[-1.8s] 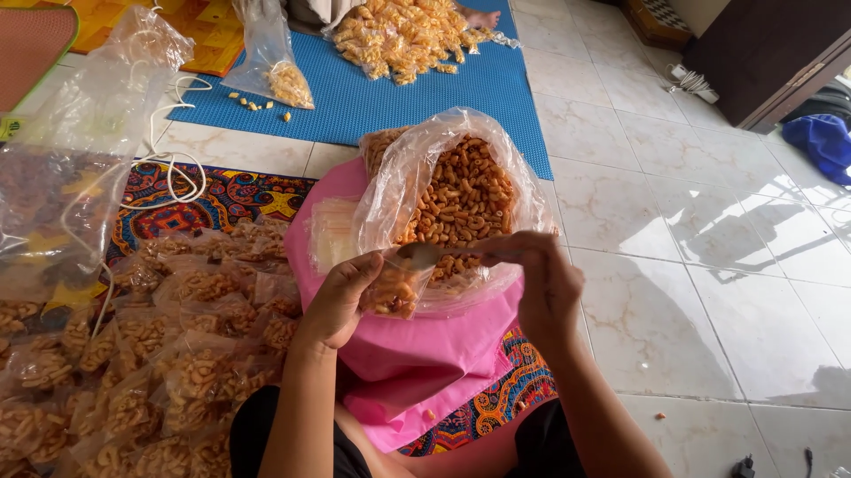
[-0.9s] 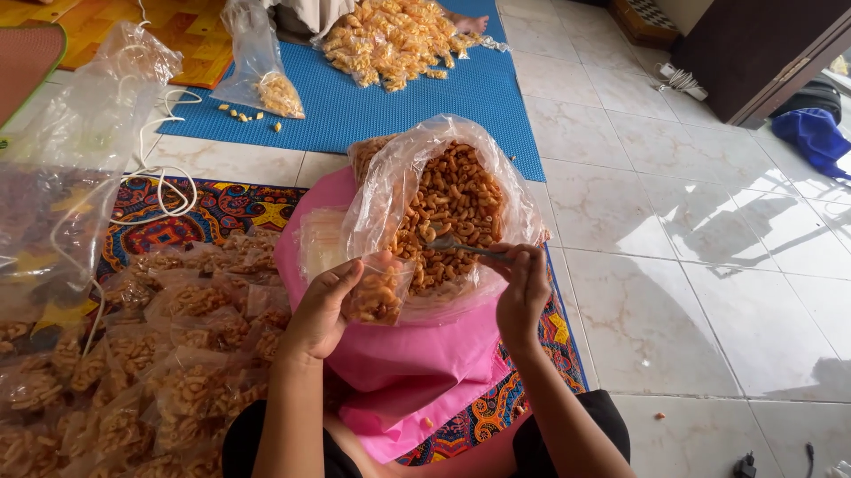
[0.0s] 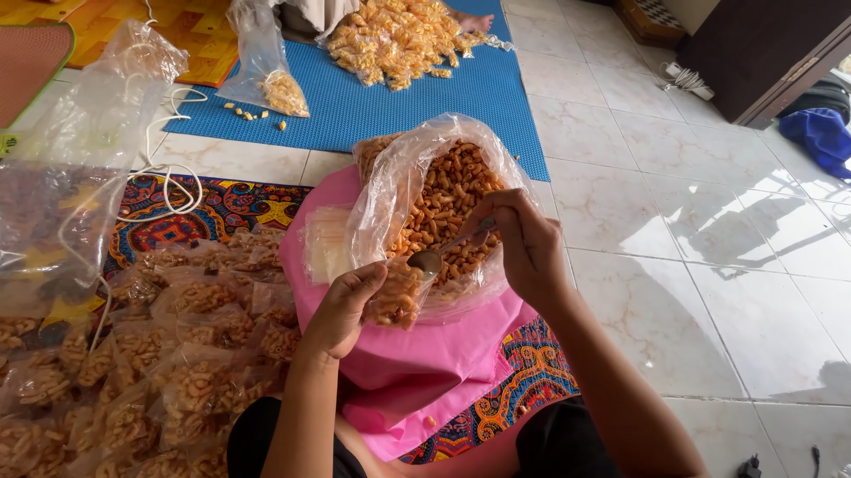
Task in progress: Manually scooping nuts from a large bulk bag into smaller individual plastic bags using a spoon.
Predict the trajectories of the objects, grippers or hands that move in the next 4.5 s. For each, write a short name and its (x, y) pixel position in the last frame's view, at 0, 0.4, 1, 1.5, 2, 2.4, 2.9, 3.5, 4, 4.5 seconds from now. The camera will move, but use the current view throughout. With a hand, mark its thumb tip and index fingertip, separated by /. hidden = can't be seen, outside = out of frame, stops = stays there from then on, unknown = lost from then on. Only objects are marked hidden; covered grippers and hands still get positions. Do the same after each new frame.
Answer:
metal spoon: (456, 243) (457, 239) (451, 248) (498, 232) (484, 227) (491, 243) (455, 266) (459, 279) (482, 271) (465, 275)
small clear bag full of nuts: (396, 295) (397, 293) (400, 296) (376, 287) (391, 287) (399, 296) (406, 301) (407, 303) (404, 302) (399, 305)
left hand: (381, 271)/(399, 268) (382, 268)/(403, 265) (383, 272)/(403, 264) (358, 261)/(380, 263) (375, 264)/(404, 266) (387, 267)/(411, 263) (396, 273)/(417, 274) (393, 284)/(415, 270) (390, 282)/(408, 300) (387, 285)/(402, 288)
right hand: (500, 205)/(475, 214) (500, 208)/(475, 214) (506, 211)/(478, 220) (523, 219)/(513, 229) (522, 237)/(513, 236) (577, 227)/(549, 231) (510, 272)/(476, 262) (510, 287)/(488, 286) (562, 276)/(540, 269) (536, 297)/(515, 290)

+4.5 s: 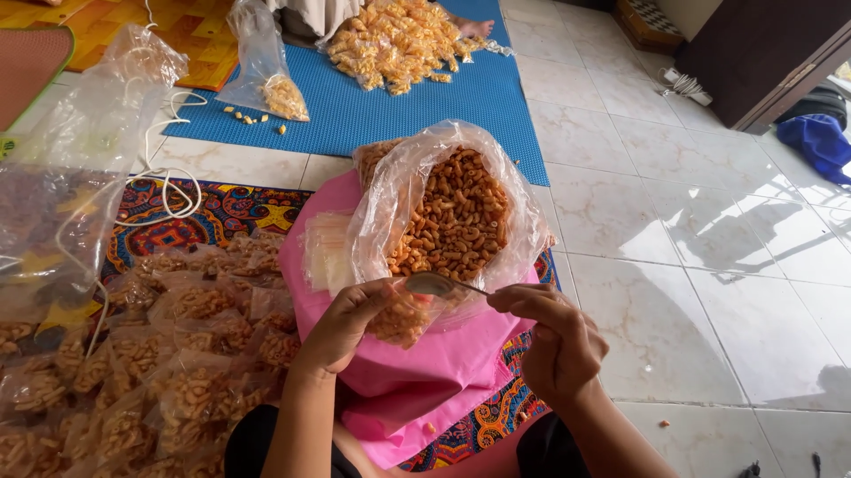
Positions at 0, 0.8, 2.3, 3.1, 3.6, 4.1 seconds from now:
metal spoon: (469, 288) (461, 291) (485, 341) hidden hidden hidden
small clear bag full of nuts: (400, 316) (391, 321) (414, 330) (429, 397) outside (229, 449)
left hand: (388, 296)/(404, 298) (394, 292)/(404, 301) (430, 332)/(434, 316) (433, 404)/(423, 394) (436, 476)/(430, 470) (194, 442)/(191, 434)
right hand: (542, 311)/(521, 304) (539, 305)/(519, 304) (449, 332)/(448, 323) (463, 401)/(468, 399) outside/(473, 451) (524, 421)/(525, 431)

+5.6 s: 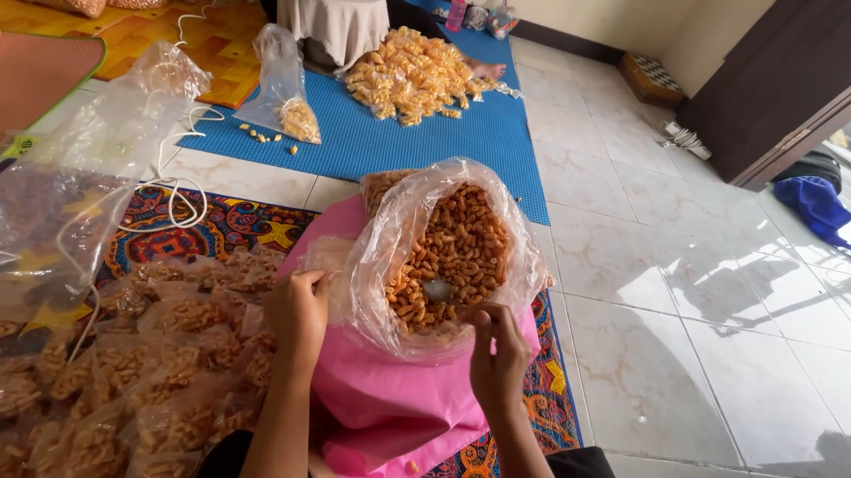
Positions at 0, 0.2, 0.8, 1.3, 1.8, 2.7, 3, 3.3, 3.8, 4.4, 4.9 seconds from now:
metal spoon: (455, 303) (443, 279) (492, 268) (482, 282) (496, 295) (474, 354) (474, 342) (489, 373) (528, 317) (483, 227) (449, 254)
small clear plastic bag: (332, 281) (325, 276) (325, 280) (319, 282) (317, 298) (412, 353) (429, 332) (433, 345) (387, 319) (359, 304) (346, 290)
left hand: (329, 280)/(318, 275) (313, 274)/(307, 263) (315, 270)/(309, 274) (298, 269)/(305, 261) (295, 288)/(305, 267) (402, 352)/(409, 328) (458, 361)/(440, 286) (456, 368)/(453, 298) (412, 339)/(402, 286) (381, 320)/(372, 266) (359, 291)/(362, 250)
right hand: (479, 311)/(470, 311) (465, 302)/(454, 296) (526, 291)/(518, 276) (530, 312)/(516, 304) (558, 324)/(537, 316) (436, 354)/(431, 342) (446, 329)/(444, 330) (444, 337)/(451, 340) (553, 294)/(526, 289) (479, 259)/(469, 237) (461, 290)/(447, 274)

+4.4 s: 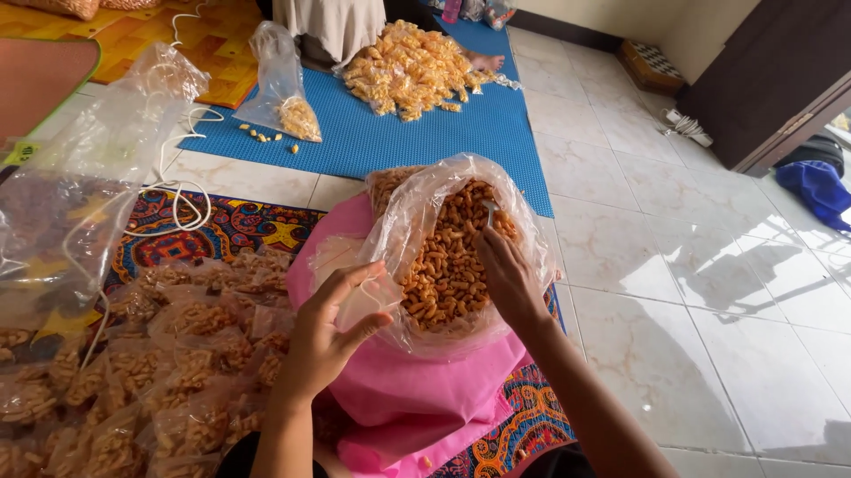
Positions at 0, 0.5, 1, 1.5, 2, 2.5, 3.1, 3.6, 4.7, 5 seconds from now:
metal spoon: (489, 223) (456, 251) (441, 273) (501, 261) (476, 276) (466, 267) (508, 300) (476, 284) (525, 288) (522, 296)
small clear plastic bag: (368, 304) (355, 290) (361, 292) (365, 302) (367, 298) (368, 295) (380, 298) (393, 297) (430, 306) (429, 308)
left hand: (392, 321)/(381, 265) (368, 291)/(370, 249) (385, 304)/(372, 249) (398, 308)/(383, 253) (400, 307)/(389, 260) (392, 301)/(385, 265) (405, 310)/(394, 262) (416, 310)/(407, 266) (457, 329)/(439, 271) (454, 321)/(439, 269)
right hand: (486, 255)/(476, 234) (469, 287)/(454, 271) (449, 317)/(436, 306) (494, 287)/(484, 287) (465, 311)/(462, 312) (463, 301)/(456, 297) (539, 297)/(533, 300) (506, 293)/(497, 289) (606, 297)/(591, 296) (618, 297)/(588, 293)

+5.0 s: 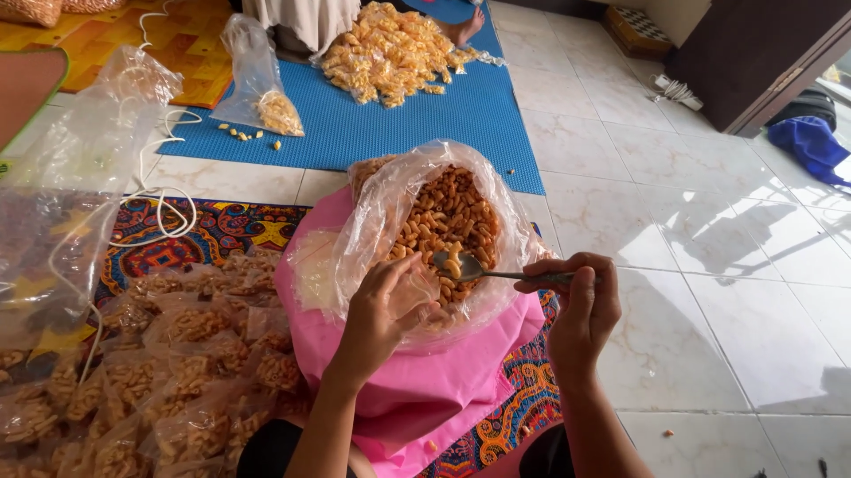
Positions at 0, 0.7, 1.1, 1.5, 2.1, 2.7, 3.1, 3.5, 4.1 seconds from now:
metal spoon: (503, 275) (461, 270) (441, 260) (496, 265) (454, 280) (452, 261) (493, 256) (484, 257) (444, 276)
small clear plastic bag: (414, 293) (416, 297) (404, 292) (381, 271) (365, 273) (400, 280) (398, 287) (406, 293) (406, 291)
left hand: (439, 305)/(421, 254) (444, 307)/(428, 258) (433, 299)/(418, 254) (396, 276)/(390, 238) (383, 282)/(365, 234) (427, 294)/(409, 244) (424, 299)/(400, 250) (430, 300)/(410, 252) (435, 299)/(419, 253)
right hand: (596, 268)/(568, 266) (498, 227)/(477, 241) (457, 232)/(438, 234) (556, 237)/(523, 249) (486, 274)/(470, 277) (505, 262)/(485, 263) (570, 252)/(546, 254) (546, 231)/(517, 237) (488, 278)/(460, 277)

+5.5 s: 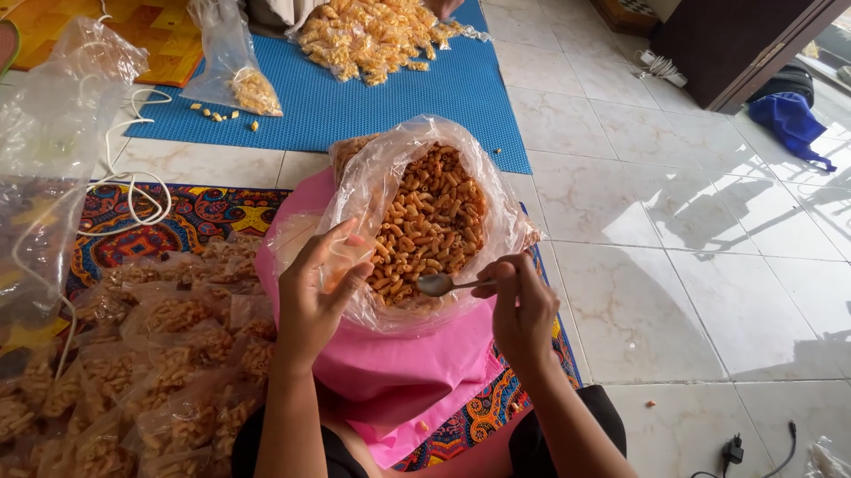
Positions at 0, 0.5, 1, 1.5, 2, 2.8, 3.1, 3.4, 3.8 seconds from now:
metal spoon: (468, 284) (458, 273) (494, 250) (441, 263) (463, 280) (444, 271) (463, 269) (492, 238) (455, 233)
small clear plastic bag: (344, 260) (354, 267) (394, 272) (402, 276) (329, 257) (326, 257) (354, 274) (381, 287) (395, 297)
left hand: (372, 266)/(352, 218) (386, 275)/(366, 228) (404, 285)/(394, 236) (427, 285)/(411, 237) (359, 257)/(336, 209) (346, 253)/(339, 224) (340, 241)/(369, 230) (379, 250)/(393, 266) (404, 249)/(402, 282)
right hand: (505, 262)/(483, 274) (518, 267)/(489, 273) (586, 226)/(547, 236) (483, 275)/(457, 272) (528, 259)/(504, 273) (488, 278)/(468, 286) (533, 266)/(504, 268) (579, 224)/(547, 222) (528, 194)/(497, 201)

